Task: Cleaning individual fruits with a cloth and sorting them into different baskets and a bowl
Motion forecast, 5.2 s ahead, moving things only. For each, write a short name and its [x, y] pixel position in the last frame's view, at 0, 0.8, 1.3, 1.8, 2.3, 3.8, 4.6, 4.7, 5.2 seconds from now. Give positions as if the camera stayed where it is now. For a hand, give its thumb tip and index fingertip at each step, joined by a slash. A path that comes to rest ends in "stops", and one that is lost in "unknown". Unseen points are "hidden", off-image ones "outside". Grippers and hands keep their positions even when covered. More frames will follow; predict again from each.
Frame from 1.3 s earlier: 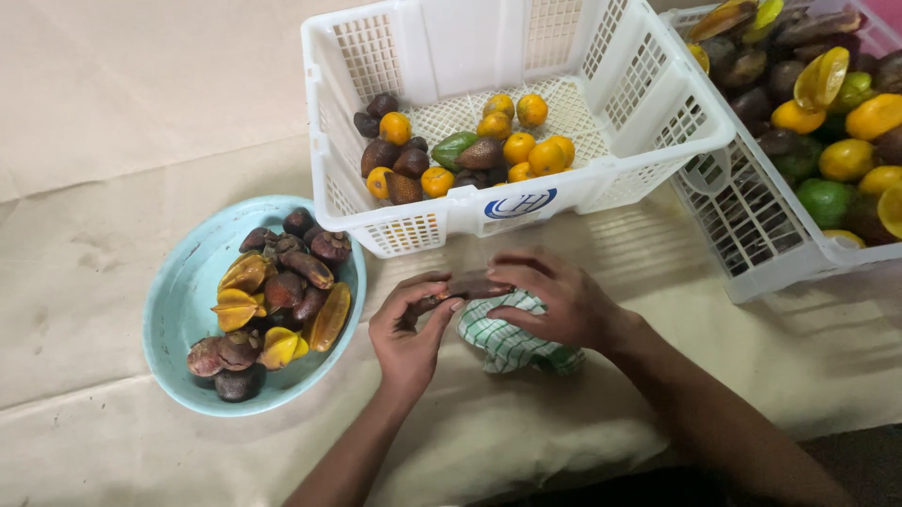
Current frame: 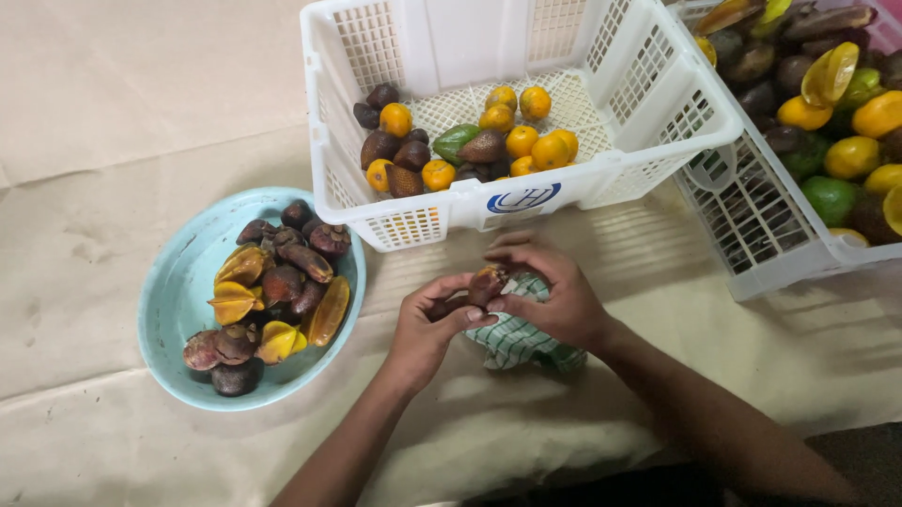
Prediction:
dark brown overripe banana: [475, 292] [480, 291] [481, 287] [456, 271] [254, 316] [266, 319] stops
left hand: [483, 312]/[480, 278] [480, 309]/[477, 277] [482, 308]/[477, 274] [483, 307]/[475, 287] [496, 324]/[497, 299] [500, 327]/[492, 306] stops
right hand: [492, 304]/[491, 255] [483, 308]/[484, 273] [486, 302]/[484, 272] [450, 289]/[448, 257] [260, 331]/[244, 301] [510, 315]/[511, 294] [507, 317]/[508, 297] [508, 317]/[509, 297] [577, 253]/[574, 235]

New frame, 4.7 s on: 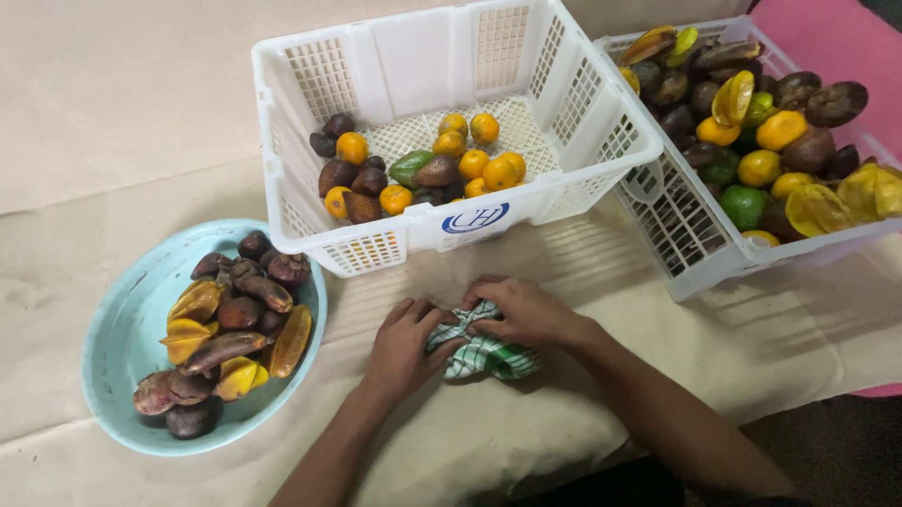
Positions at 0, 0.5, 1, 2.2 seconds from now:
left hand: [463, 341]/[454, 322] [461, 343]/[453, 321] [465, 343]/[453, 322] [436, 323]/[426, 285]
right hand: [469, 330]/[469, 310] [526, 264]/[523, 247] [693, 189]/[700, 184] [477, 297]/[465, 240]

